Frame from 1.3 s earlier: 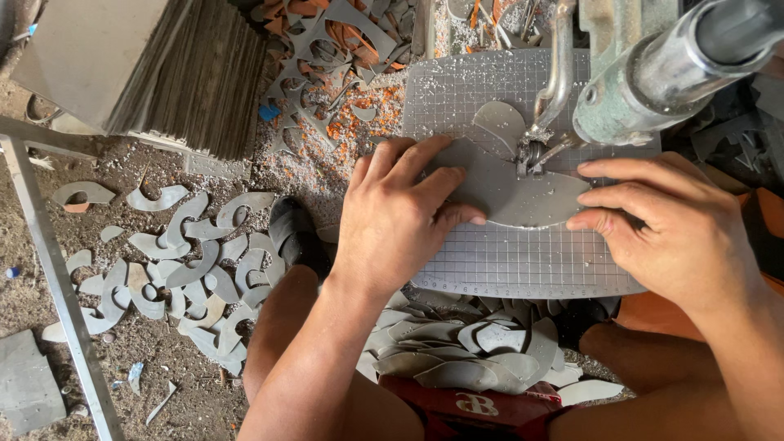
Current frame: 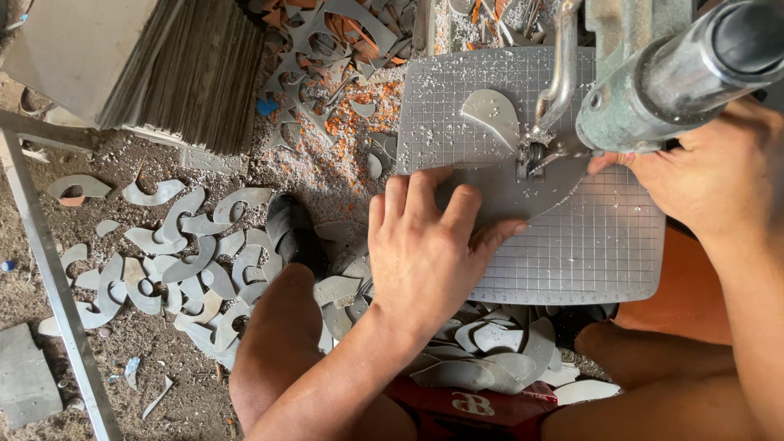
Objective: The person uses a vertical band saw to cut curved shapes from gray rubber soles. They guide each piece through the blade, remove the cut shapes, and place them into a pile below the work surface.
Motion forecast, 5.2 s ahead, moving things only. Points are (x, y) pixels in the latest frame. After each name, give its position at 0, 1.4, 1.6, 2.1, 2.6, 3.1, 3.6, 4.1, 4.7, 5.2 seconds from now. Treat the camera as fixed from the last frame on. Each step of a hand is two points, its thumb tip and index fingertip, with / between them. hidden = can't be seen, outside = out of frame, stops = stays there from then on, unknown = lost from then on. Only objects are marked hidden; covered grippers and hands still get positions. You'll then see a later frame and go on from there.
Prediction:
gray curved rubber sole piece: (508, 192) (510, 195) (515, 192) (522, 185) (523, 173) (527, 158) (524, 160) (517, 150) (510, 137) (507, 129)
left hand: (519, 227)/(467, 206) (478, 258)/(456, 196) (496, 272)/(468, 207) (520, 264)/(481, 209) (538, 256)/(491, 216) (532, 257)/(490, 206) (475, 189)/(491, 146) (489, 208)/(486, 155) (479, 207)/(479, 153) (472, 208)/(481, 162)
right hand: (592, 147)/(613, 124) (554, 198)/(575, 163) (557, 196)/(574, 168) (565, 183)/(573, 168) (567, 169)/(570, 130) (579, 185)/(589, 164) (510, 252)/(556, 229) (526, 243)/(562, 222) (539, 227)/(575, 210) (553, 213)/(590, 195)

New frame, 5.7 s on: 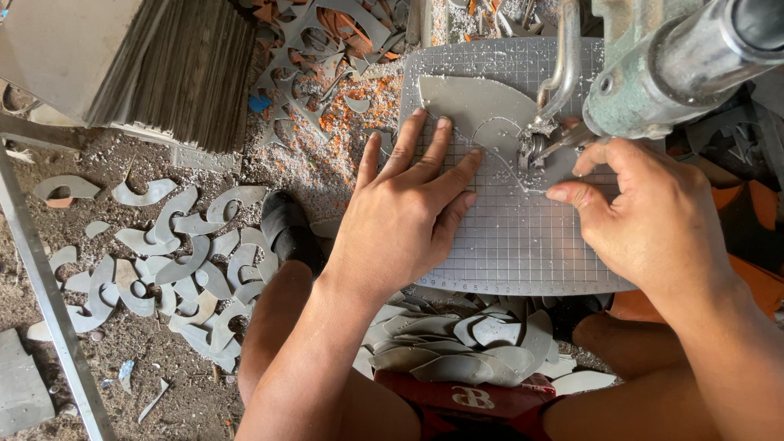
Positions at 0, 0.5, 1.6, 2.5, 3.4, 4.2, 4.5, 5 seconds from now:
gray curved rubber sole piece: (503, 108) (497, 100) (491, 83) (176, 208) (133, 261) stops
gray curved rubber sole piece: hidden hidden hidden hidden (522, 292) (519, 229) (511, 196) (506, 190)
left hand: (468, 197)/(477, 152) (467, 199)/(479, 154) (457, 186)/(464, 128) (120, 227)/(124, 232) (374, 217)/(374, 197) (469, 268)/(460, 217) (460, 219)/(460, 164) (457, 203)/(457, 148)
right hand: (554, 187)/(586, 171) (558, 170)/(586, 144) (572, 140)/(584, 99) (544, 263)/(551, 252) (536, 357)/(549, 292) (587, 251)/(566, 231) (570, 248)/(555, 219) (554, 235)/(545, 208)

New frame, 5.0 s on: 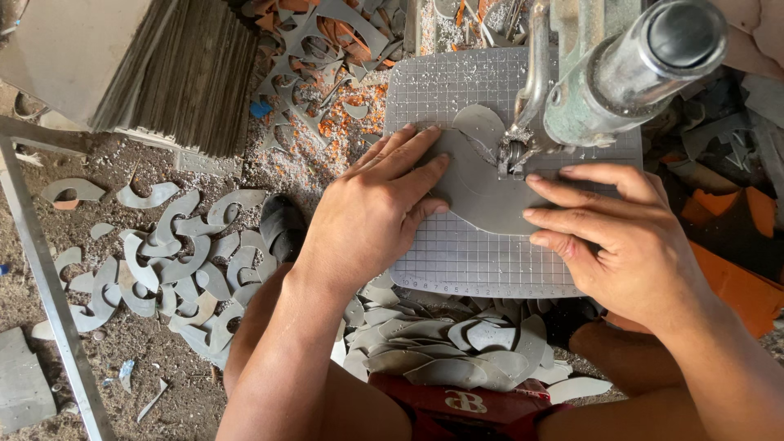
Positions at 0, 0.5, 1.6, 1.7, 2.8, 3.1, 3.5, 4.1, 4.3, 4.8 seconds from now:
gray curved rubber sole piece: (492, 196) (493, 194) (499, 188) (499, 187) (505, 184) (509, 182) (511, 182) (498, 190) (495, 190) (501, 177)
left hand: (444, 208)/(444, 155) (447, 209)/(443, 154) (463, 224)/(448, 159) (465, 223)/(449, 158) (492, 226)/(472, 169) (500, 222)/(481, 170) (509, 225)/(479, 160) (456, 249)/(443, 190) (464, 249)/(445, 184) (488, 254)/(460, 192)
right hand: (542, 241)/(532, 214) (550, 229)/(535, 212) (575, 196)/(564, 175) (578, 193)/(567, 170) (578, 138)/(583, 120) (583, 108)/(590, 105) (596, 95)/(610, 93) (537, 211)/(560, 175) (537, 201)/(558, 168) (539, 182)/(551, 163)

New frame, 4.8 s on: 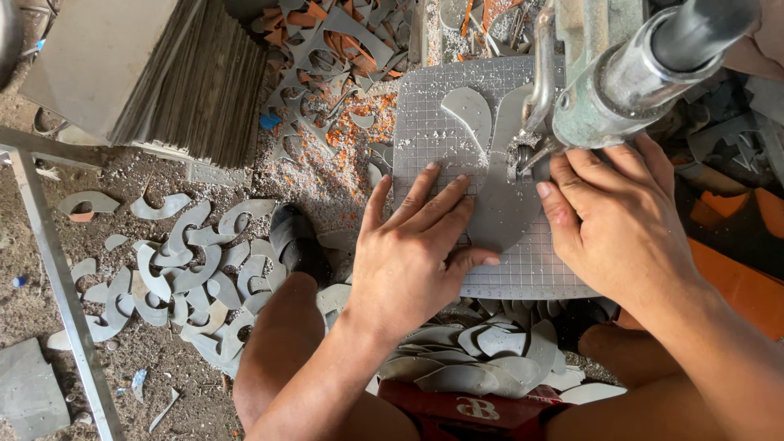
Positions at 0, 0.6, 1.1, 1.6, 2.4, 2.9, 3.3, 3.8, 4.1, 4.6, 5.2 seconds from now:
gray curved rubber sole piece: (506, 186) (509, 178) (514, 171) (513, 169) (506, 162) (500, 159) (495, 154) (492, 148) (490, 145) (485, 139) (476, 139)
left hand: (495, 262)/(466, 202) (512, 259)/(480, 199) (536, 257)/(493, 197) (547, 254)/(496, 202) (471, 216)/(480, 171) (477, 217)/(477, 166) (476, 217)/(475, 165) (470, 219)/(474, 170) (468, 216)/(472, 167) unknown
right hand: (544, 190)/(555, 171) (547, 180)/(553, 157) (554, 171)/(549, 133) (557, 174)/(566, 156) (517, 241)/(547, 211) (516, 233)/(546, 204) (521, 226)/(547, 201) (535, 215)/(558, 189) (539, 206)/(559, 186) (544, 194)/(564, 184) (542, 181)/(564, 173)

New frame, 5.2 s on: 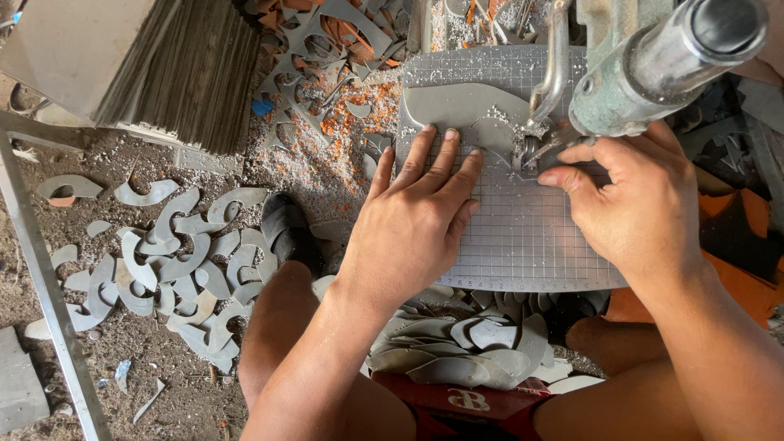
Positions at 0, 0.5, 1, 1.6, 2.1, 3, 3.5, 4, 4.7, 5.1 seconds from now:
gray curved rubber sole piece: (490, 115) (487, 111) (487, 107) (477, 76) (216, 133) (163, 331) stops
gray curved rubber sole piece: hidden hidden hidden hidden hidden (449, 319) (504, 237) (509, 209) (506, 201) (505, 200)
left hand: (471, 206)/(474, 152) (469, 205)/(472, 151) (471, 200)/(472, 146) (430, 106)/(385, 76) (159, 178)/(161, 185) (291, 212)/(266, 189) (410, 232)/(393, 205) (461, 232)/(458, 179) (468, 225)/(466, 153) (470, 222)/(468, 149)
right hand: (543, 170)/(565, 162) (541, 166)/(569, 153) (544, 156)/(573, 149) (603, 128)/(601, 105) (554, 274)/(557, 248) (439, 343)/(432, 306) (500, 264)/(511, 208) (588, 240)/(570, 219) (555, 254)/(557, 224) (560, 243)/(554, 224)

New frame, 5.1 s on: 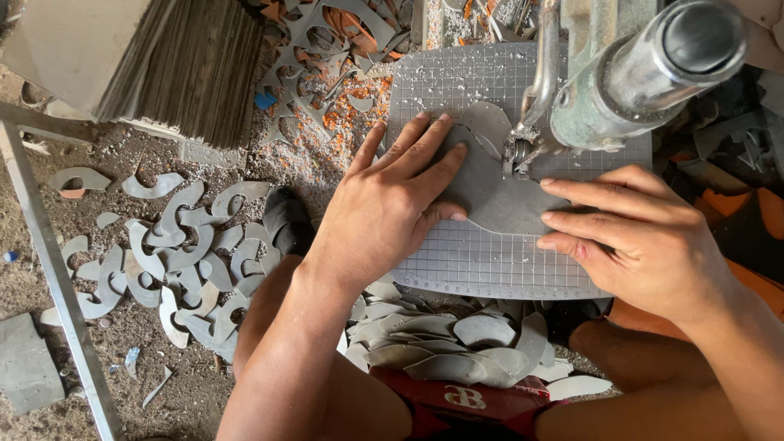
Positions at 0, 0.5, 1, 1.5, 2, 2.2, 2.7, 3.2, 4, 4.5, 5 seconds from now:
gray curved rubber sole piece: (500, 200) (505, 195) (512, 190) (518, 186) (520, 185) (521, 184) (527, 185) (501, 197) (506, 181) (515, 169) (513, 156)
left hand: (464, 221)/(461, 149) (471, 220)/(460, 149) (480, 218)/(460, 150) (490, 219)/(468, 157) (507, 216)/(478, 159) (516, 215)/(482, 160) (534, 218)/(498, 164) (456, 247)/(457, 195) (489, 257)/(482, 208) (510, 253)/(506, 214) (542, 242)/(520, 204)
right hand: (556, 243)/(550, 223) (576, 228)/(565, 210) (573, 209)/(585, 190) (582, 192)/(601, 168) (578, 164)/(609, 138) (588, 152)/(600, 130) (604, 142)/(598, 131) (547, 217)/(572, 176) (554, 178)/(570, 153) (555, 163)/(563, 146) (556, 149)/(552, 119)

